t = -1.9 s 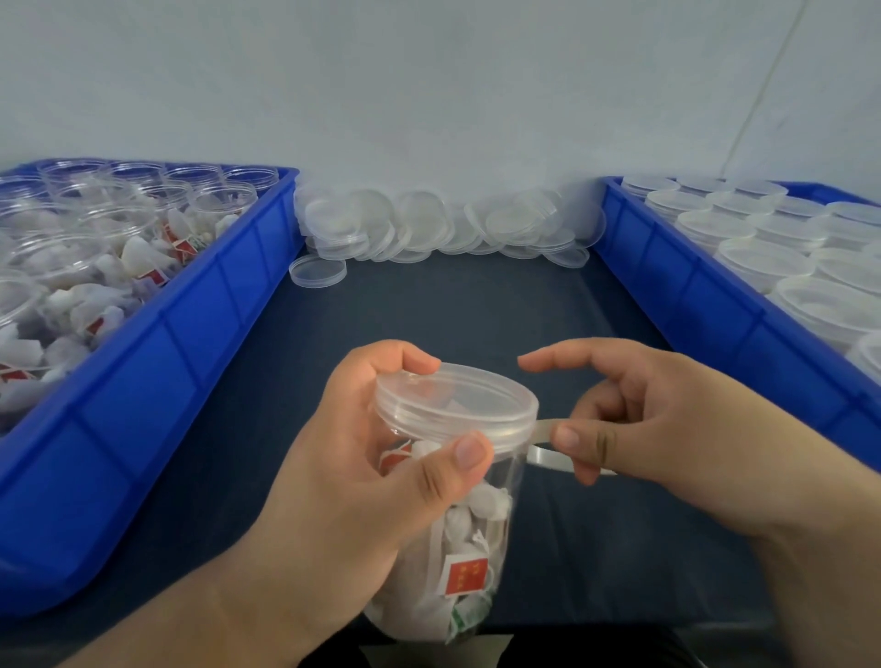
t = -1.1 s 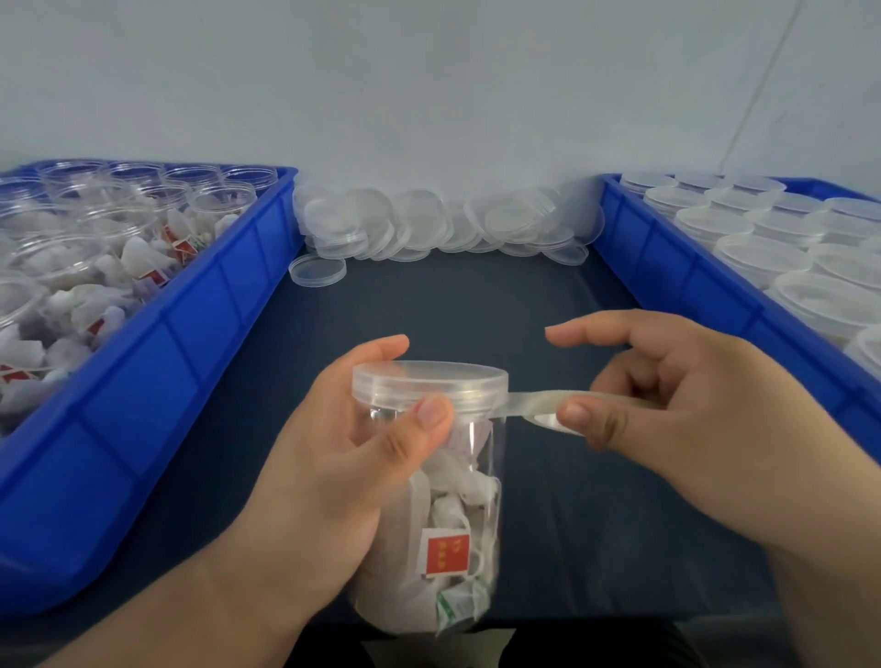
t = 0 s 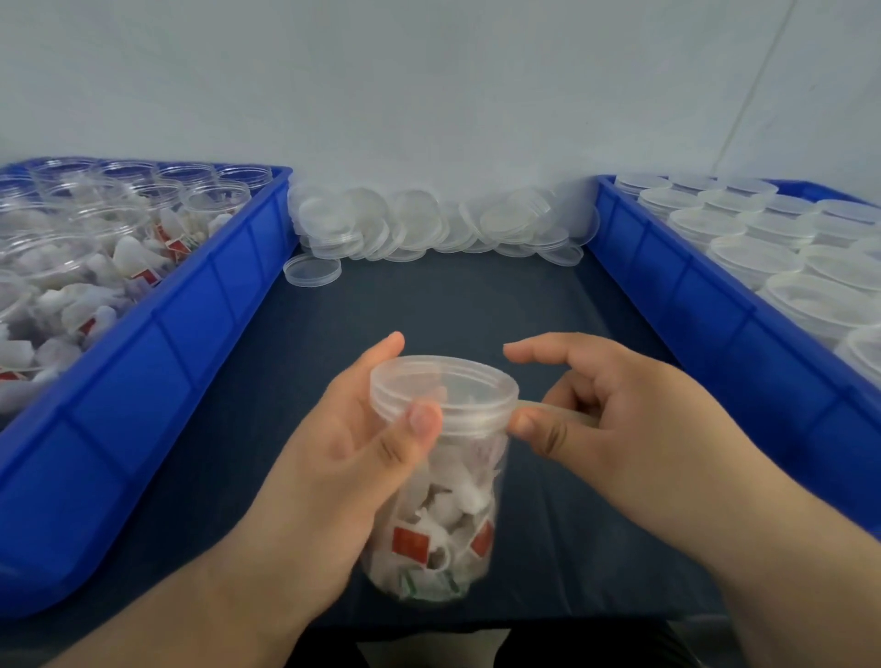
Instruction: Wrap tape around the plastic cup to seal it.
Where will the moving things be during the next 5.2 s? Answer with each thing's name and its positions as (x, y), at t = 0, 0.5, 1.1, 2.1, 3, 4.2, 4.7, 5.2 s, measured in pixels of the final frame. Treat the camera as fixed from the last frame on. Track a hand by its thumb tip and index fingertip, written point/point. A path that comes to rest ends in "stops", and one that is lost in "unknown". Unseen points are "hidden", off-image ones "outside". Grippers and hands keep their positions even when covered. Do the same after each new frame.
clear plastic cup of tea bags: (438, 482) (426, 509) (437, 507) (434, 508) (416, 494) (426, 500) (408, 500) (423, 504)
roll of clear tape: (567, 419) (583, 413) (560, 410) (575, 404) (547, 417) (546, 415) (537, 424) (556, 400)
left hand: (446, 447)/(414, 334) (450, 457)/(432, 360) (445, 452)/(444, 367) (436, 438)/(421, 358) (452, 440)/(409, 342) (458, 462)/(425, 365) (439, 429)/(399, 343) (442, 427)/(419, 357)
right hand: (504, 424)/(495, 355) (546, 413)/(508, 313) (505, 388)/(489, 320) (530, 408)/(511, 320) (477, 399)/(475, 328) (494, 402)/(475, 354) (494, 416)/(472, 380) (505, 396)/(488, 348)

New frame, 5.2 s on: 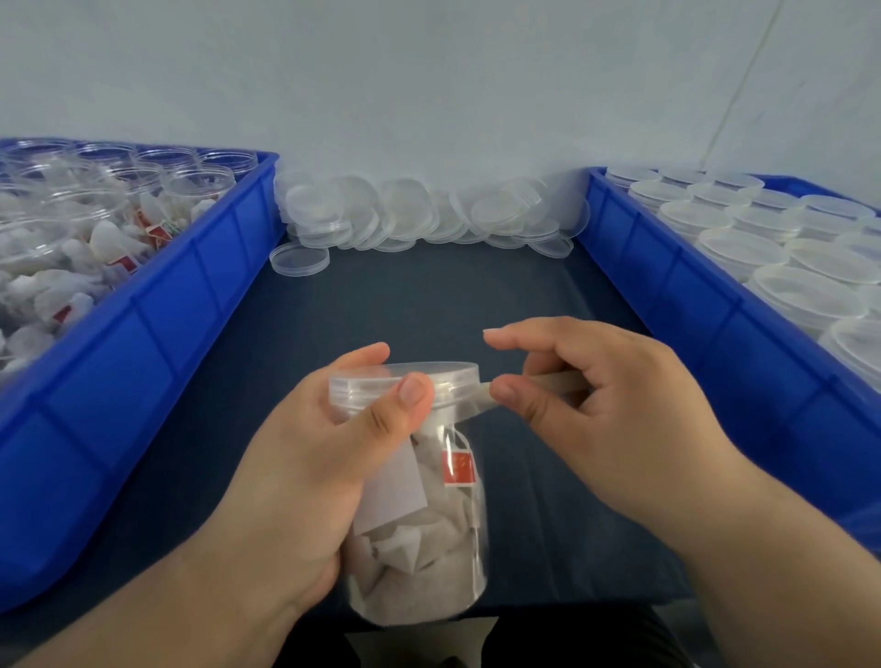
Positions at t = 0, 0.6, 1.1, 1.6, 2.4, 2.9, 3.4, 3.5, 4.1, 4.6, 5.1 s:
clear plastic cup of tea bags: (413, 493) (417, 500) (401, 483) (419, 505) (394, 485) (417, 502) (421, 501) (424, 500) (401, 515) (419, 517) (412, 509)
roll of clear tape: (548, 388) (547, 405) (539, 392) (538, 386) (516, 417) (554, 388) (544, 394) (541, 396) (531, 417) (546, 401) (540, 402)
left hand: (434, 413)/(409, 345) (409, 397)/(437, 330) (417, 369)/(387, 336) (426, 414)/(405, 370) (454, 431)/(388, 305) (444, 431)/(409, 339) (420, 439)/(420, 345) (429, 434)/(410, 337) (444, 428)/(400, 316) (438, 463)/(427, 356) (431, 461)/(413, 335)
right hand: (497, 384)/(479, 336) (491, 372)/(468, 388) (495, 382)/(476, 377) (483, 375)/(473, 374) (453, 400)/(461, 412) (511, 386)/(482, 358) (492, 369)/(474, 378) (489, 370)/(480, 386) (526, 407)/(488, 381) (478, 400)/(465, 371) (480, 403)/(472, 403)

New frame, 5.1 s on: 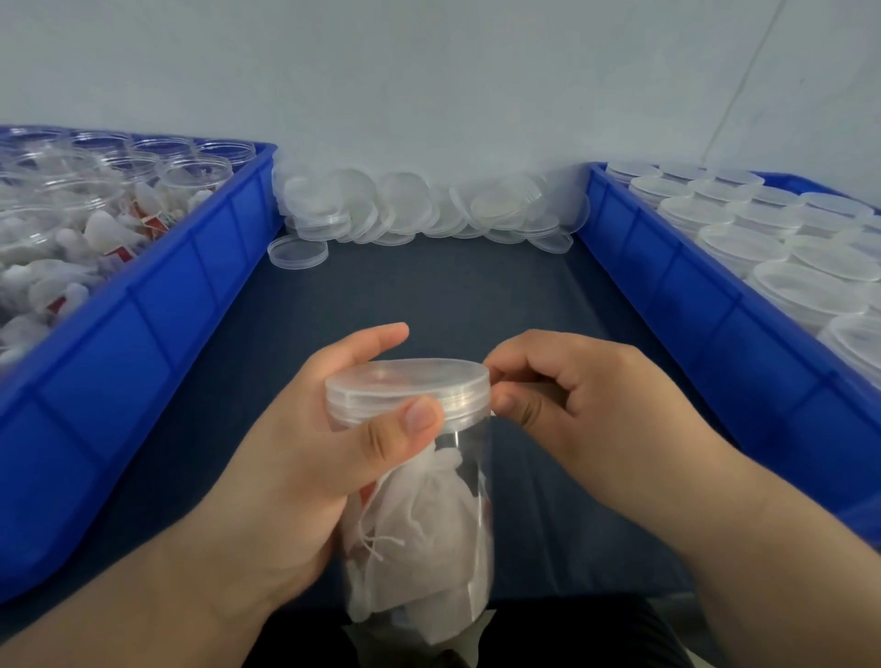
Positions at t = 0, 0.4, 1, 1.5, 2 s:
clear plastic cup of tea bags: (416, 501) (410, 476) (398, 486) (398, 464) (355, 424)
roll of clear tape: (542, 395) (536, 398) (533, 431) (523, 403) hidden
left hand: (437, 452)/(416, 327) (447, 454)/(376, 283) (469, 473)/(410, 333) (466, 451)/(399, 350) (379, 403)/(339, 304)
right hand: (483, 396)/(474, 396) (480, 399)/(481, 398) (488, 428)/(455, 433) (472, 390)/(466, 402) (489, 316)/(479, 296)

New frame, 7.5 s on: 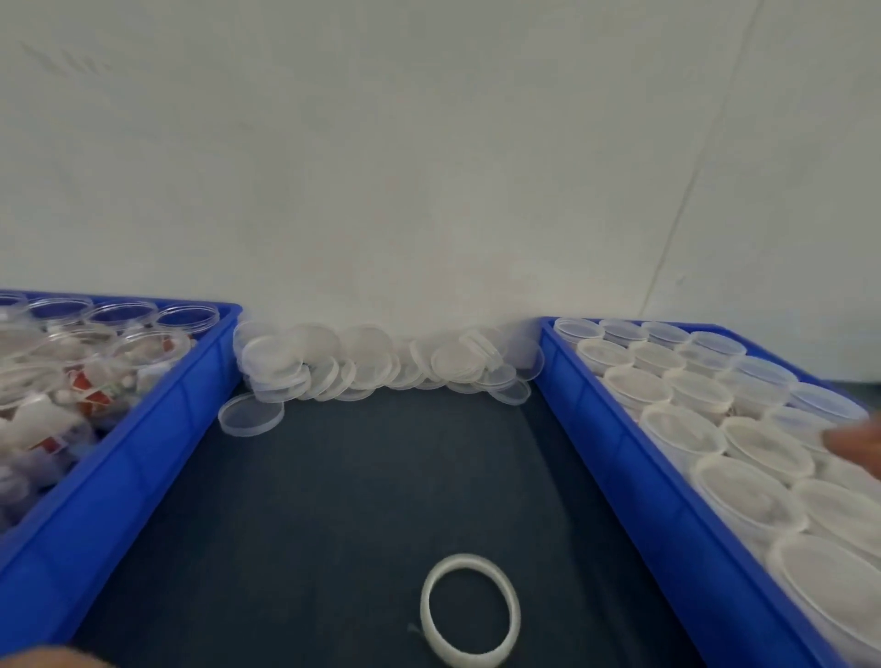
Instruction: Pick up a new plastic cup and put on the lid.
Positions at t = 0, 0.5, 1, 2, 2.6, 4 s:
clear plastic cup of tea bags: (151, 369) (151, 369) (151, 369) (151, 366) (85, 338) (369, 627)
translucent round plastic lid: (251, 415) (251, 415) (251, 415) (249, 413) (275, 435) (356, 587)

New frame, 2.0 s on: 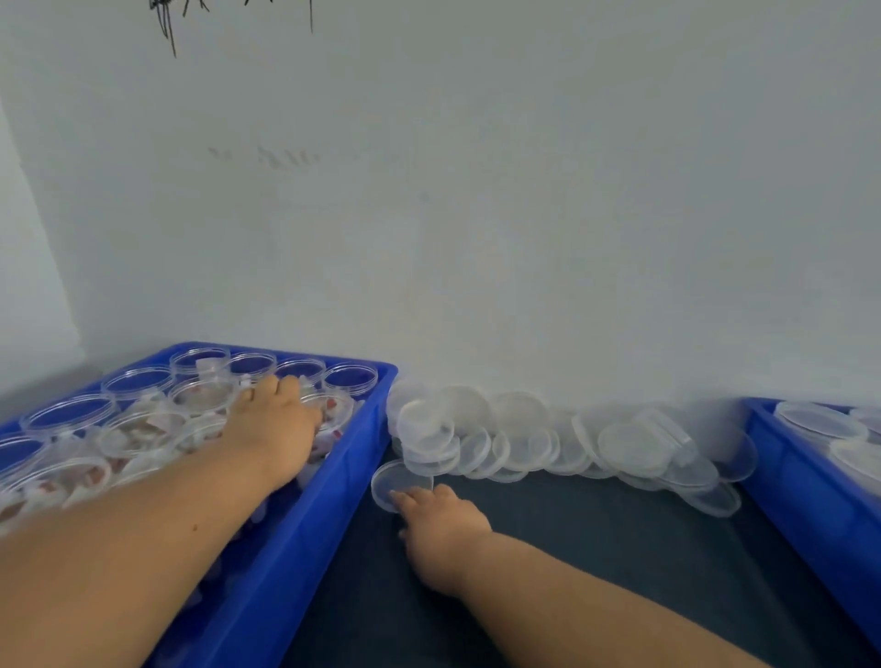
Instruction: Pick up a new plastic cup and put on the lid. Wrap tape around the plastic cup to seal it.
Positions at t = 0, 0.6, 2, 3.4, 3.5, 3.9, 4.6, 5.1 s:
clear plastic cup of tea bags: (319, 427) (283, 416) outside outside outside outside outside hidden
translucent round plastic lid: (401, 486) (440, 532) outside outside outside outside outside hidden
left hand: (313, 436)/(311, 429) (255, 440)/(267, 434) outside outside outside outside outside unknown
right hand: (404, 527)/(392, 485) (456, 562)/(428, 498) outside outside outside outside outside unknown

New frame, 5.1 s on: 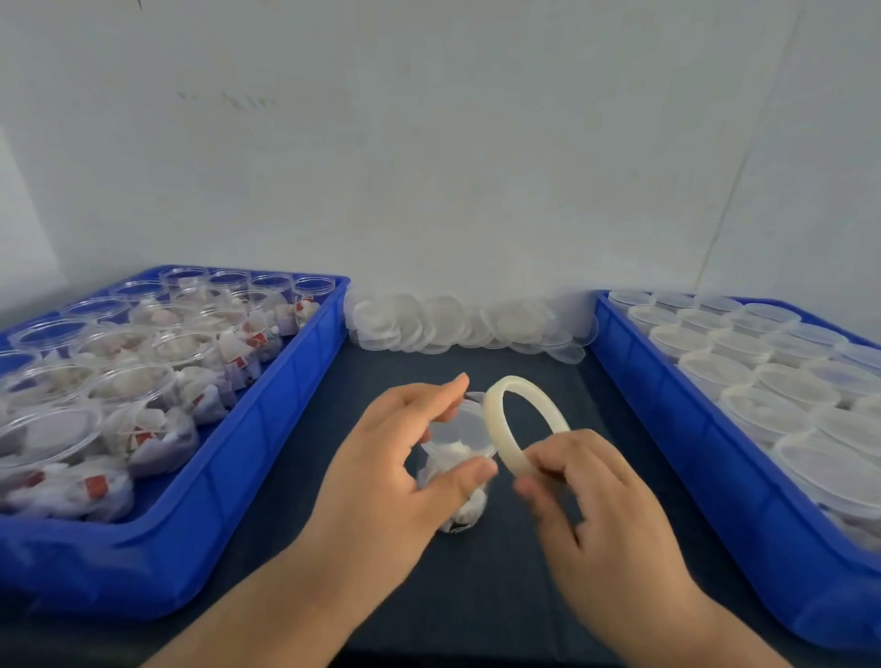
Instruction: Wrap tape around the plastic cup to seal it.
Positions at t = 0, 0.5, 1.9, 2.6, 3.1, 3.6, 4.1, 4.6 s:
roll of clear tape: (529, 432) (554, 505) (610, 414) (618, 439) (635, 486) (643, 483) (629, 487) (620, 488)
clear plastic cup of tea bags: (454, 468) (454, 468) (471, 490) (478, 540) (454, 531) (476, 558) (490, 593) (484, 583)
translucent round plastic lid: (458, 424) (458, 424) (473, 392) (482, 422) (455, 415) (479, 422) (492, 446) (485, 449)
left hand: (492, 467)/(474, 373) (489, 491)/(500, 474) (490, 452)/(442, 364) (553, 502)/(465, 387) (473, 445)/(440, 389) (455, 435)/(456, 426) (474, 482)/(454, 421) (519, 471)/(530, 439)
right hand: (518, 472)/(516, 475) (488, 547)/(482, 439) (522, 467)/(529, 493) (530, 465)/(537, 503) (571, 450)/(562, 446) (576, 434)/(604, 421) (591, 449)/(581, 426) (563, 451)/(552, 409)

